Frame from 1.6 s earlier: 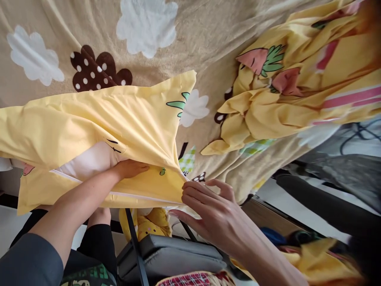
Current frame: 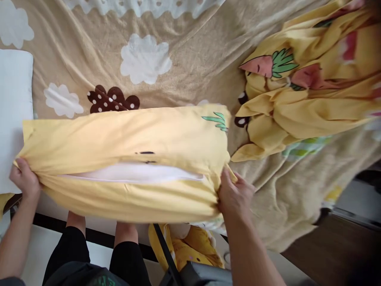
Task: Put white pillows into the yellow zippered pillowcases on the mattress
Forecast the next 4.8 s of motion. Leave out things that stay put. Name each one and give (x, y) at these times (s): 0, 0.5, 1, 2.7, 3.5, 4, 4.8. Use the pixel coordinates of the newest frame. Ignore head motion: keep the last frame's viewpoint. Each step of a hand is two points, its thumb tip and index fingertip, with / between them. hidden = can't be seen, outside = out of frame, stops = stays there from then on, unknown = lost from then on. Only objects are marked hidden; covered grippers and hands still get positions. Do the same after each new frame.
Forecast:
pillow in yellow rabbit-print pillowcase: (128, 163) (126, 150) (124, 150) (124, 148) (124, 148) (133, 133) (123, 136)
left hand: (23, 158)/(31, 165) (54, 135)/(56, 141) unknown
right hand: (208, 168)/(205, 170) (199, 158)/(187, 163) (183, 144)/(198, 135) (173, 187)/(176, 177) (200, 184)/(201, 193) (223, 141)/(231, 137) (147, 158)/(148, 145)

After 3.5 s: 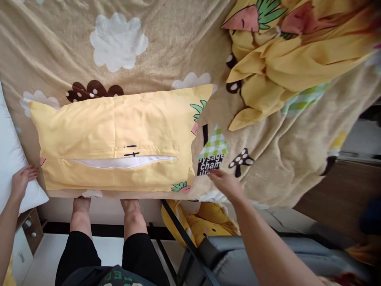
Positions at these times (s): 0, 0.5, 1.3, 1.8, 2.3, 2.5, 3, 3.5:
pillow in yellow rabbit-print pillowcase: (119, 143) (125, 126) (114, 132) (114, 132) (125, 134) (124, 139) (124, 141) (115, 134)
right hand: (202, 164)/(205, 172) (215, 117)/(223, 110) (140, 152)/(139, 138) (177, 93)/(188, 82) unknown

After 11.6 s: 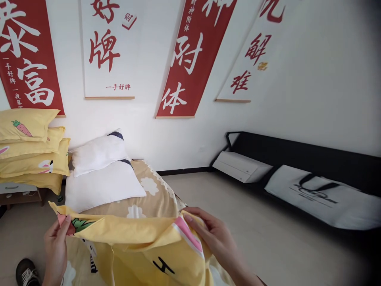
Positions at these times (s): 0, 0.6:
empty yellow zippered pillowcase: (140, 246) (144, 261)
left hand: (69, 216)/(68, 216) (84, 226)/(82, 236)
right hand: (182, 213)/(180, 214) (192, 264)/(175, 242)

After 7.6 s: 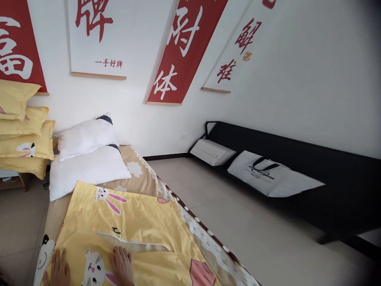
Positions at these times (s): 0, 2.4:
left hand: (63, 263)/(63, 249) (80, 235)/(81, 225)

